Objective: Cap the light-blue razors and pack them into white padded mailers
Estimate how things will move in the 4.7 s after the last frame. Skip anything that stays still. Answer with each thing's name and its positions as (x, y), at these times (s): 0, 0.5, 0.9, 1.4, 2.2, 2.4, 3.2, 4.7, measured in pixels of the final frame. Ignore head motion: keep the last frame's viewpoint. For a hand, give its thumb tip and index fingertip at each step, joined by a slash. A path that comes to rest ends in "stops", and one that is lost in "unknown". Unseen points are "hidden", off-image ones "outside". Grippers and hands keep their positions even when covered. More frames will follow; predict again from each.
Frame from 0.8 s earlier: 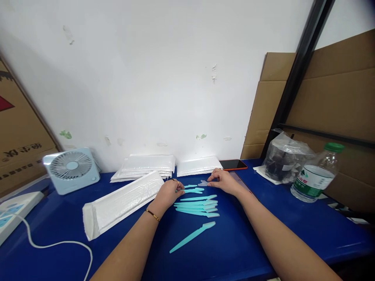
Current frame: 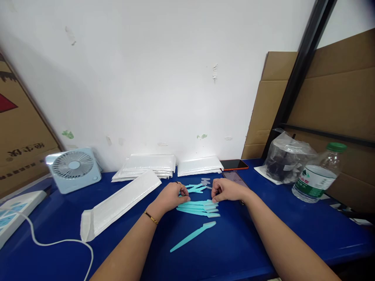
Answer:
light-blue razor: (198, 213) (198, 213) (198, 213) (198, 213) (198, 213) (198, 213) (198, 213) (194, 197)
light-blue razor: (197, 207) (197, 207) (197, 207) (197, 207) (197, 207) (196, 210) (187, 193) hidden
light-blue razor: (197, 203) (192, 198) (185, 193) hidden hidden hidden hidden hidden
left hand: (189, 198)/(187, 198) (190, 197)/(185, 201) (185, 192)/(183, 193) (186, 198)/(183, 198) (186, 198)/(183, 195) (190, 210)/(187, 208) (189, 199)/(186, 196) (186, 196)/(183, 197)
right hand: (214, 201)/(213, 198) (209, 196)/(210, 194) (209, 188)/(211, 187) (208, 194)/(211, 192) (211, 190)/(212, 190) (212, 207)/(212, 203) (210, 185)/(210, 187) (211, 196)/(213, 196)

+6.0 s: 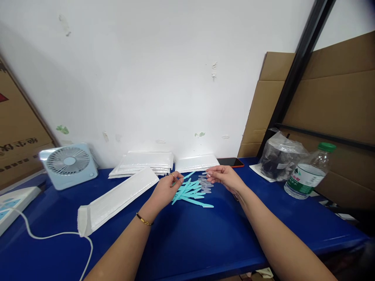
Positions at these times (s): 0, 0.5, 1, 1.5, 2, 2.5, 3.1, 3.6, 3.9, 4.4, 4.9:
light-blue razor: (183, 179) (187, 182) (190, 174) (188, 179) (184, 188) (184, 188) (184, 188) (184, 188) (184, 188) hidden hidden
light-blue razor: hidden hidden hidden hidden hidden (186, 185) (182, 184) (182, 185) (179, 182) stops
left hand: (183, 179)/(182, 182) (183, 184)/(184, 185) (188, 182)/(184, 172) (191, 210)/(194, 195) (191, 204)/(193, 201) (184, 186)/(184, 191) (180, 185)/(180, 192) (183, 187)/(184, 183) (192, 209)/(192, 203) (187, 192)/(185, 195) (181, 185)/(180, 188)
right hand: (210, 173)/(208, 173) (206, 174)/(205, 177) (209, 171)/(207, 173) (203, 176)/(201, 175) (207, 180)/(206, 180) (207, 182)/(206, 183) (201, 182)/(203, 181) (207, 182)/(204, 181) (213, 188)/(210, 189) (208, 177)/(207, 175) (207, 178)/(204, 176)

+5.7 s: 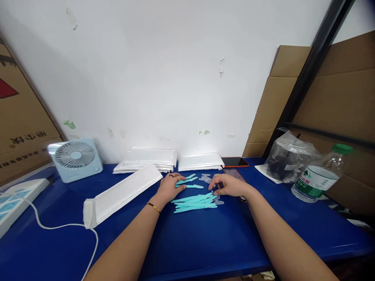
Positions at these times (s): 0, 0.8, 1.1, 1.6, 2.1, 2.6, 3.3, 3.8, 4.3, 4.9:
clear plastic razor cap: hidden (220, 204) (220, 204) (220, 204) (220, 204) (220, 204) (219, 204) (218, 194) (207, 188) (204, 191)
left hand: (185, 186)/(185, 179) (194, 201)/(193, 198) (190, 197)/(190, 198) (184, 189)/(185, 191) (187, 188)/(188, 190) (194, 199)/(191, 199) (192, 190)/(188, 193) stops
right hand: (216, 193)/(211, 190) (217, 191)/(215, 190) (216, 190)/(214, 189) (210, 187)/(208, 187) (206, 187)/(202, 187) (223, 200)/(220, 196) (225, 210)/(220, 202) (222, 197)/(221, 194) (212, 190)/(209, 191) (208, 192)/(205, 193)

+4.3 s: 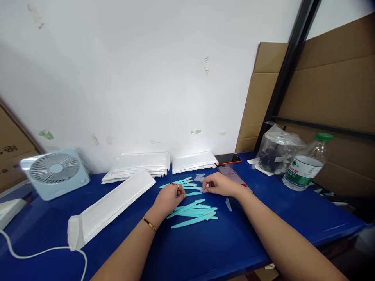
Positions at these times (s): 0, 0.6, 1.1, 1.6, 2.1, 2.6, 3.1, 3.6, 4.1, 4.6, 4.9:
clear plastic razor cap: (229, 205) (229, 205) (229, 205) (208, 187) (201, 192) hidden hidden hidden hidden hidden hidden
left hand: (185, 195)/(184, 197) (186, 196)/(185, 197) (192, 205)/(188, 206) (186, 197)/(185, 199) (187, 198)/(186, 200) (188, 205)/(185, 205) stops
right hand: (208, 190)/(205, 192) (204, 192)/(201, 194) (231, 210)/(223, 203) (209, 191)/(204, 189) (202, 197)/(202, 196) (214, 184)/(211, 184) (208, 180)/(206, 181) (210, 190)/(210, 188) (208, 197)/(206, 196) stops

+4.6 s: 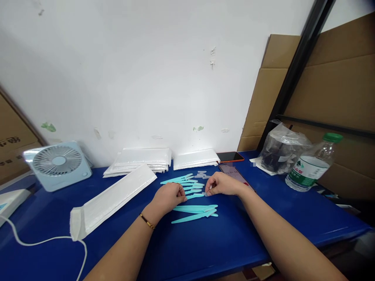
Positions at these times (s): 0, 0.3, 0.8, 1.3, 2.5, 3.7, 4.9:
left hand: (186, 199)/(183, 200) (186, 199)/(183, 199) (188, 197)/(186, 196) (192, 208)/(188, 208) (185, 186)/(175, 198) (191, 198)/(189, 202) (184, 191)/(184, 188)
right hand: (208, 196)/(206, 194) (206, 194)/(205, 192) (207, 188)/(203, 187) (211, 179)/(209, 179) (206, 177)/(200, 177) (209, 178)/(208, 178) (205, 171)/(202, 170)

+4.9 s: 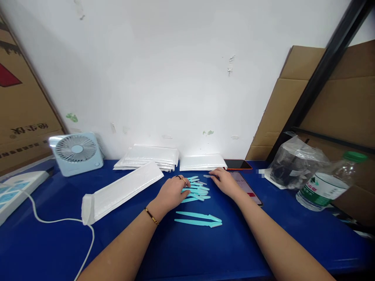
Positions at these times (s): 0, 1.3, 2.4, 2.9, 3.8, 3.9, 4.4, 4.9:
light-blue razor: (197, 222) (197, 222) (198, 216) (180, 180) hidden hidden hidden hidden
light-blue razor: (198, 215) (193, 187) hidden hidden hidden hidden hidden hidden
left hand: (190, 192)/(190, 190) (189, 189)/(187, 190) (191, 215)/(190, 219) (182, 177)/(182, 181) (184, 181)/(184, 185) (185, 181)/(184, 185) (186, 181)/(186, 186) (191, 201)/(189, 184)
right hand: (212, 176)/(209, 174) (206, 185)/(204, 185) (224, 175)/(220, 174) (230, 172)/(224, 170) (213, 186)/(212, 185) (211, 185)/(211, 184) (208, 182)/(206, 181) (203, 204)/(196, 178)

